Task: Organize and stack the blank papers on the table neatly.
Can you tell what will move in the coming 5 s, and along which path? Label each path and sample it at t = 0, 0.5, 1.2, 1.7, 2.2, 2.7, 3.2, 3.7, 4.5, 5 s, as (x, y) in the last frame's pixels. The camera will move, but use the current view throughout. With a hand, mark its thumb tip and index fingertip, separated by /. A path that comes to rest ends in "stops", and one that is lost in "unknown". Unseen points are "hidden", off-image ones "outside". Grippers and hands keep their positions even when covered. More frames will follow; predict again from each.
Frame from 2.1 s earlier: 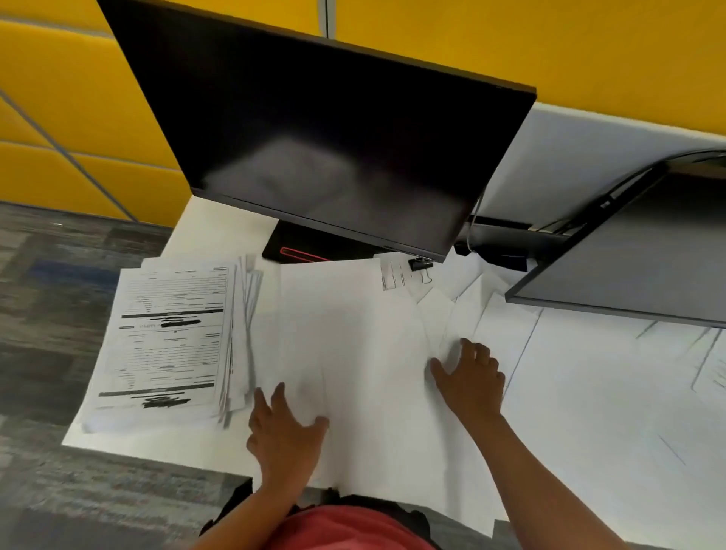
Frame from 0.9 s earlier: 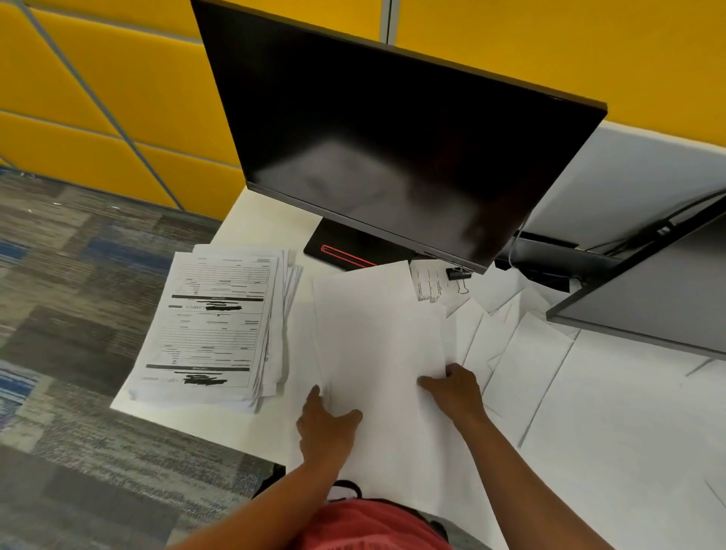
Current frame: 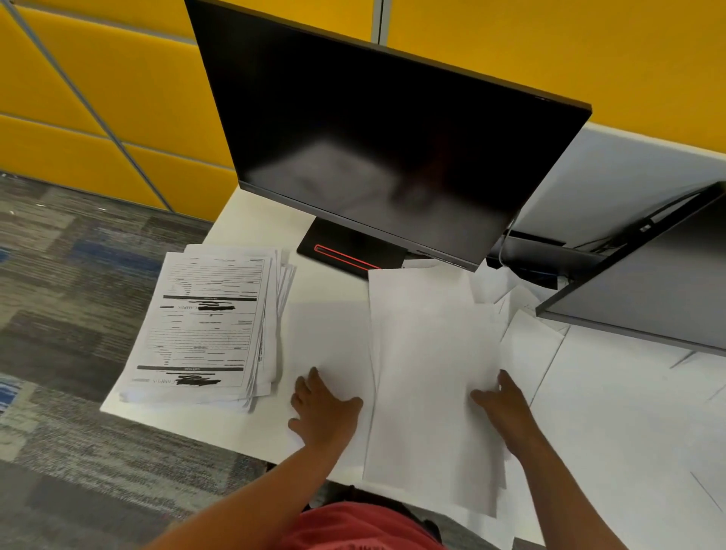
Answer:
stack of blank white paper: (434, 388) (397, 390) (383, 382) (378, 380) (368, 381) (359, 343) (377, 293) (367, 320) (367, 329) (373, 314)
left hand: (357, 398)/(307, 370) (342, 393)/(291, 384) (340, 353)/(324, 349) (312, 357)/(310, 360) (338, 362)/(320, 354) (333, 352)/(326, 325) (349, 288)/(317, 254) (330, 302)/(324, 275) (329, 317)/(326, 297) (328, 320)/(325, 307)
right hand: (470, 392)/(492, 370) (435, 394)/(451, 367) (420, 382)/(427, 359) (425, 380)/(429, 354) (407, 379)/(406, 354) (405, 360)/(414, 333) (431, 329)/(437, 304) (410, 366)/(409, 346) (400, 375)/(408, 354) (401, 365)/(413, 347)

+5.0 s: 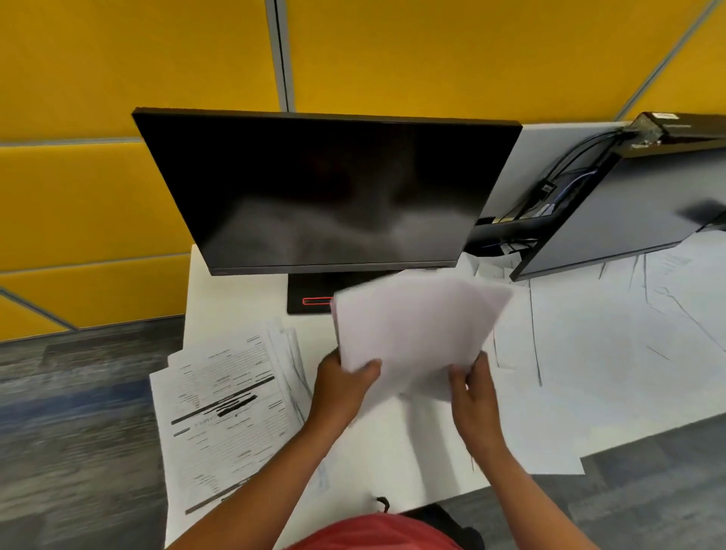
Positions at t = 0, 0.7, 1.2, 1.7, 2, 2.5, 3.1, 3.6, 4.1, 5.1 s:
stack of blank white paper: (415, 338) (382, 385) (353, 396) (372, 391) stops
stack of blank white paper: (516, 369) (516, 369) (516, 369) (516, 369) (516, 369) (512, 374) (545, 360) (504, 364) (486, 352) (570, 334)
stack of printed forms: (236, 425) (244, 426) (245, 407) (251, 407) (234, 408) stops
left hand: (379, 362)/(371, 352) (194, 436)/(183, 439) (205, 405)/(194, 393) (211, 401)/(193, 395) (305, 366)/(304, 354) (509, 374)/(471, 364) (523, 352)/(507, 347) (481, 343)/(464, 341) (469, 357)/(460, 351) (567, 331)/(587, 323)
right hand: (454, 370)/(454, 350) (424, 380)/(421, 360) (403, 407)/(401, 376) (418, 386)/(424, 369) (451, 382)/(453, 368) (553, 357)/(574, 343) (592, 348)/(607, 340) (573, 337)/(582, 321) (572, 336)/(581, 324) (598, 319)/(593, 253)

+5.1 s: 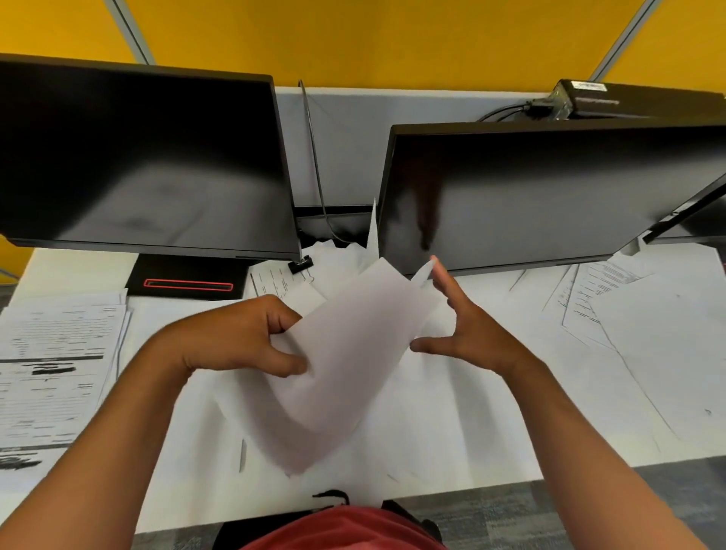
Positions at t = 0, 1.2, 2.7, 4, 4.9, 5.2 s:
stack of blank white paper: (346, 363) (293, 405) (326, 391) (339, 400) (300, 409) (298, 413)
left hand: (305, 363)/(330, 356) (262, 378)/(250, 400) (257, 359)/(276, 362) (303, 381)/(301, 364) (231, 414)/(236, 399) (222, 401)/(225, 391)
right hand: (410, 345)/(432, 261) (497, 343)/(487, 341) (394, 332)/(419, 346) (379, 374)/(402, 330) (381, 336)/(376, 333) (440, 332)/(437, 331)

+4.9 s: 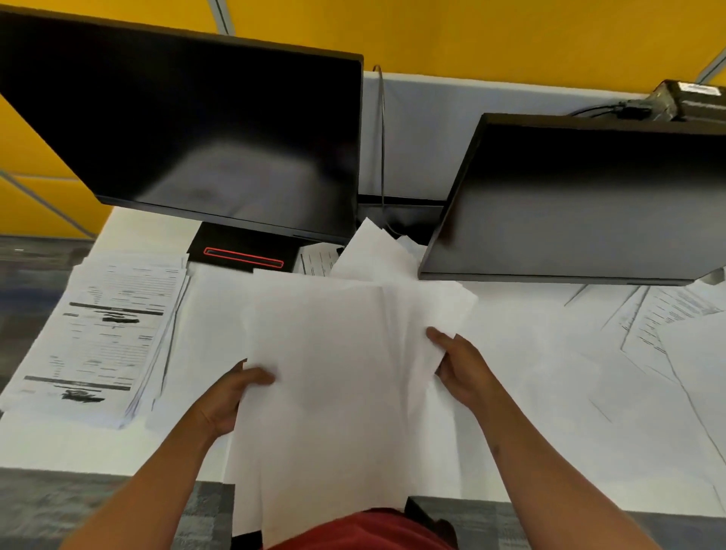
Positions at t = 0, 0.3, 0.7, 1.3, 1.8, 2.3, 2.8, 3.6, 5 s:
stack of blank white paper: (338, 391) (335, 396) (364, 389) (329, 394) (357, 353) (366, 409) (367, 396) (291, 366) (405, 393)
left hand: (275, 385)/(280, 371) (265, 372)/(268, 363) (300, 367)/(296, 364) (300, 364)/(289, 348) (307, 329)/(307, 299) (375, 390)/(377, 357) (360, 376)/(369, 360) (270, 350)/(274, 338) (366, 352)/(340, 336)
right hand: (426, 333)/(420, 329) (488, 338)/(483, 336) (449, 341)/(437, 328) (385, 338)/(384, 335) (434, 362)/(419, 348) (443, 405)/(459, 408) (466, 378)/(459, 390) (396, 362)/(417, 337) (473, 376)/(510, 361)

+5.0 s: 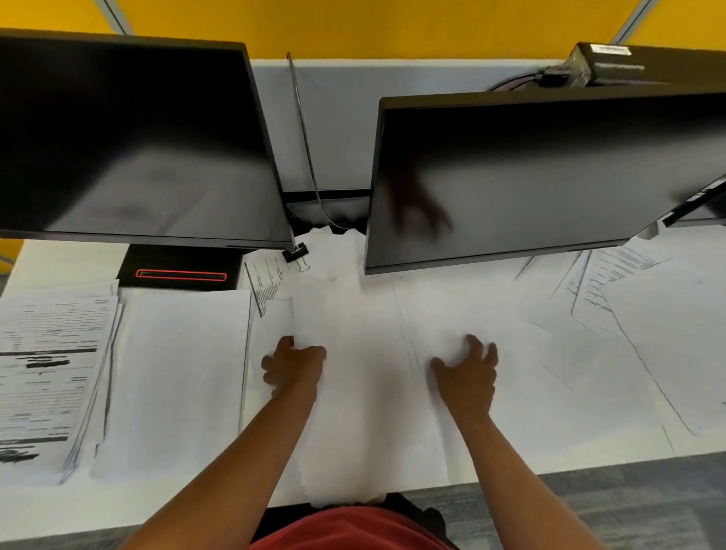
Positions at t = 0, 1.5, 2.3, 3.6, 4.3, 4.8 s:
stack of blank white paper: (369, 391) (368, 390) (430, 400) (416, 399) (392, 393) (376, 389)
left hand: (324, 356)/(296, 343) (324, 341)/(314, 321) (350, 351)/(321, 329) (325, 376)/(310, 365) (324, 351)/(312, 349) (330, 379)/(334, 369)
right hand: (434, 363)/(468, 342) (406, 348)/(407, 336) (477, 378)/(480, 371) (459, 356)/(461, 351) (434, 355)/(433, 347) (409, 350)/(419, 333)

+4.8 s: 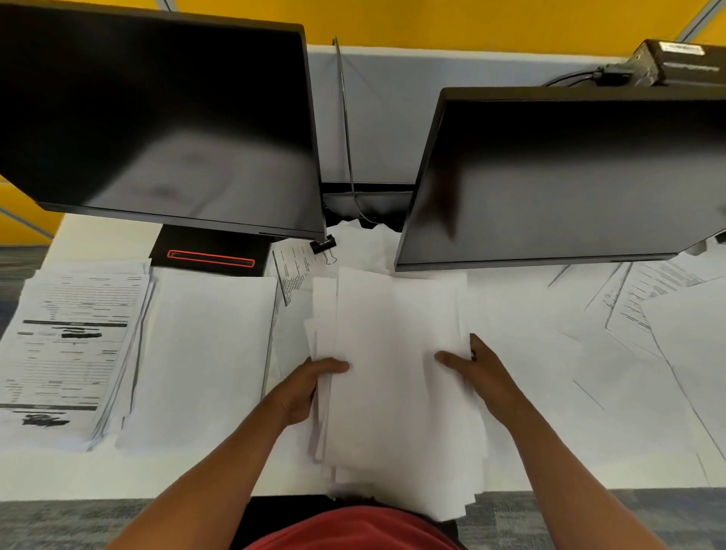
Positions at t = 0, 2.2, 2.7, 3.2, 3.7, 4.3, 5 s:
stack of blank white paper: (399, 388) (448, 256) (447, 269) (407, 305) (343, 291) (352, 345) (369, 389)
left hand: (355, 374)/(358, 365) (369, 271)/(346, 227) (374, 288)/(372, 250) (364, 308)/(349, 284) (311, 331)/(291, 310) (306, 364)/(286, 328) (315, 374)/(322, 362)
right hand: (435, 352)/(445, 335) (494, 303)/(492, 296) (486, 308)/(514, 332) (448, 325)/(457, 305) (395, 340)/(396, 325) (393, 360)/(400, 357) (404, 378)/(398, 366)

